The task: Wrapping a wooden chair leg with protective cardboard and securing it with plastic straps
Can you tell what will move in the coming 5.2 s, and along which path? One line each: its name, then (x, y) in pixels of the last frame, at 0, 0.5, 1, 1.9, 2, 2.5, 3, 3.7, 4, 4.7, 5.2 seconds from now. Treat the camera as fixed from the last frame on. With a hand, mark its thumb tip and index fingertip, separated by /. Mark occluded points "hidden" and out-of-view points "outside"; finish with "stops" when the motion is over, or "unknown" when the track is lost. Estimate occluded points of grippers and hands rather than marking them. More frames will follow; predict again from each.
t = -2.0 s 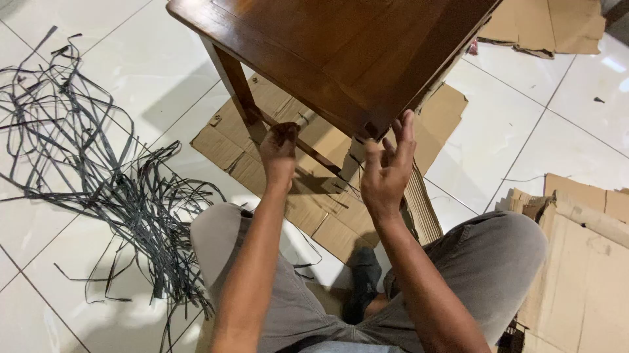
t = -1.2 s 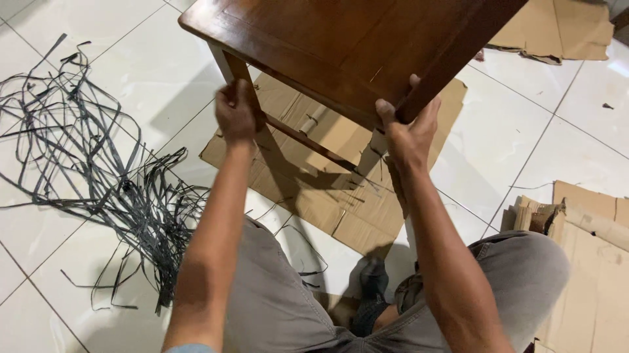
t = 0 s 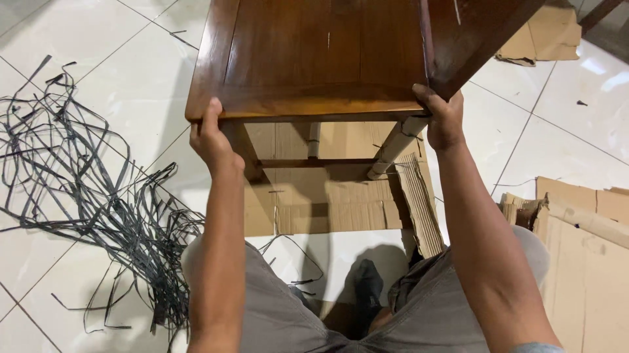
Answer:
glossy wooden chair: (319, 64) (313, 71) (315, 79) (317, 70) stops
wide rolled cardboard sleeve: (421, 206) (421, 206) (413, 199) (424, 197) (411, 202) (427, 198) stops
narrow folded cardboard strip: (509, 209) (509, 209) (509, 209) (509, 209) (509, 209) (509, 209) (509, 209) (509, 209) (509, 209) (546, 211) (542, 208)
flat brown cardboard sheet: (319, 167) (325, 187) (337, 183) stops
left hand: (218, 98)/(206, 100) (216, 143)/(208, 145) (234, 159)/(210, 158) (336, 193)/(334, 185) (338, 192)/(335, 186) (331, 179)/(331, 172) (321, 189)/(325, 180) (380, 198)/(379, 195) (382, 207)/(381, 204) (410, 231)/(409, 226) (409, 233)/(409, 229)
right hand: (411, 87)/(423, 76) (422, 77)/(425, 79) (383, 208)/(392, 205) (429, 204)/(435, 194) (432, 221)/(432, 220) (377, 191)/(387, 188) (369, 182)/(373, 179) (393, 206)/(396, 198) (437, 235)/(447, 233) (445, 257)/(439, 254) (440, 257)/(454, 252)

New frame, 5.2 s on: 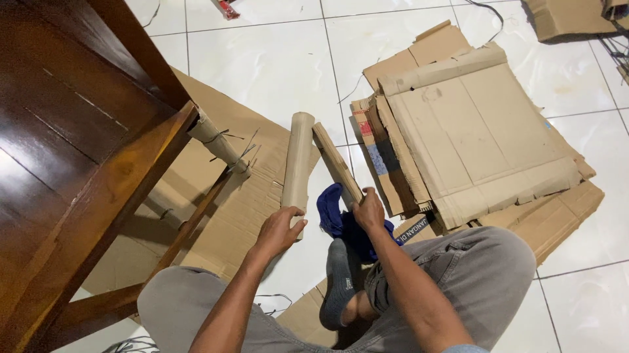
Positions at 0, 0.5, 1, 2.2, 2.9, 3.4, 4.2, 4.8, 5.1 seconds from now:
narrow folded cardboard strip: (339, 167) (303, 164) (302, 238) (182, 246) (170, 234) (177, 231) (193, 225) (201, 224) (200, 223)
left hand: (301, 223)/(302, 216) (296, 214)/(298, 205) (277, 223)/(275, 194) (199, 252)/(184, 247) (190, 244)/(186, 240) (193, 243)/(186, 234) (206, 232)/(195, 233) (210, 231)/(196, 228) (212, 230)/(199, 231)
right hand: (355, 204)/(363, 192) (337, 203)/(340, 194) (375, 208)/(364, 201) (259, 187)/(252, 184) (232, 181)/(219, 180) (223, 203)/(203, 187) (230, 198)/(224, 185) (224, 211)/(220, 188) (233, 213)/(221, 191)

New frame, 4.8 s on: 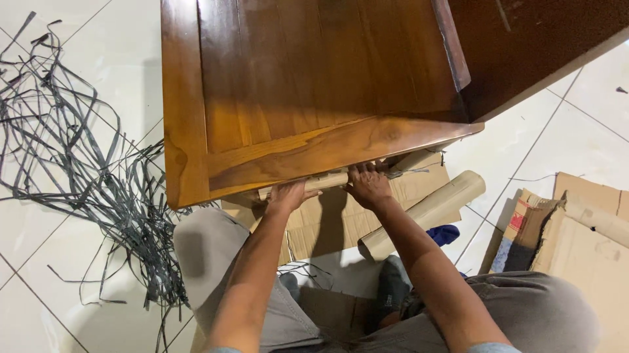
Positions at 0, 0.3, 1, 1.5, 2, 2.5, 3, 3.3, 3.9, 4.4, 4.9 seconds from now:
wide rolled cardboard sleeve: (423, 215) (423, 215) (430, 217) (467, 210) (471, 222) stops
narrow folded cardboard strip: (322, 182) (322, 181) (323, 183) (329, 186) (317, 189) (317, 189) (317, 189) (317, 189) (317, 189) (317, 189) (310, 188)
short black plastic strap: hidden hidden hidden hidden hidden hidden hidden hidden (233, 215) (296, 204) (357, 202)
left hand: (319, 192)/(306, 179) (319, 191)/(303, 183) (321, 191)/(308, 173) (331, 201)/(315, 176) (337, 216)/(337, 208) (293, 232)/(286, 226) (223, 226)/(212, 218) (216, 222)/(206, 212) (234, 213)/(237, 212) (300, 206)/(298, 204) (341, 190)/(348, 183)
right hand: (342, 185)/(350, 165) (351, 194)/(359, 171) (380, 246)/(373, 230) (417, 241)/(416, 230) (366, 230)/(369, 228) (311, 241)/(312, 237) (293, 239)/(297, 236) (291, 245)/(291, 239) (287, 232)/(286, 225) (302, 208)/(299, 212) (370, 213)/(370, 219)

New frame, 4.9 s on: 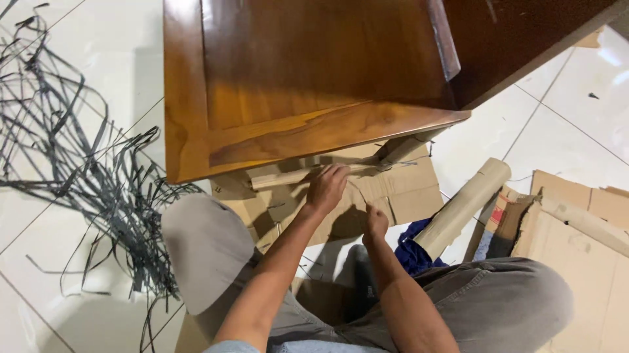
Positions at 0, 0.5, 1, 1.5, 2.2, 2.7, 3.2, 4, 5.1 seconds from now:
short black plastic strap: (358, 191) (362, 180) (361, 180) (361, 176) (361, 181) (360, 177) (364, 167) (361, 167) (363, 177)
left hand: (344, 177)/(351, 170) (356, 174)/(360, 165) (355, 177)/(357, 167) (354, 180)/(349, 173) (362, 165)/(356, 168) (359, 162)/(351, 159) (361, 165)/(356, 165) (353, 175)/(358, 171) (359, 167)/(352, 176)
right hand: (368, 203)/(368, 210) (369, 181)/(363, 180) (367, 180)/(363, 178) (363, 171)/(364, 179) (359, 170)/(363, 178) (362, 179)/(359, 183) (373, 158)/(372, 166) (368, 165)/(368, 168) (355, 181)/(361, 179)

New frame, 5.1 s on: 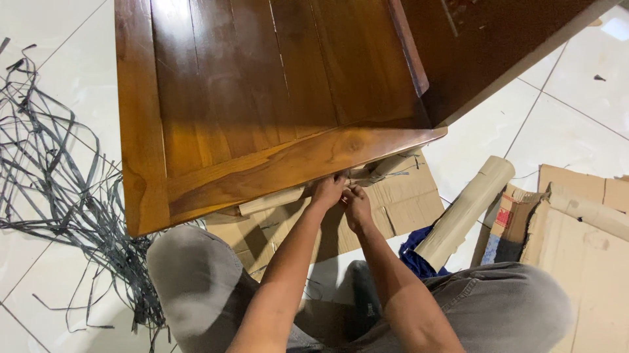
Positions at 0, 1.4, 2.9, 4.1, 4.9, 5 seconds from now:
right hand: (340, 190)/(346, 187) (349, 186)/(347, 185) (356, 180)/(356, 183) (355, 187)/(355, 191) (354, 185)/(354, 180) (351, 181)/(351, 178)

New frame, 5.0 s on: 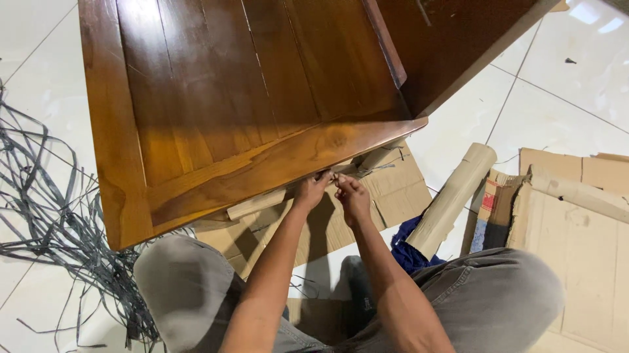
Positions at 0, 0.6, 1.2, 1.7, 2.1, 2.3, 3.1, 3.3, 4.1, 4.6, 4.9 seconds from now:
left hand: (336, 170)/(327, 185) (335, 173)/(321, 183) (330, 176)/(330, 173) stops

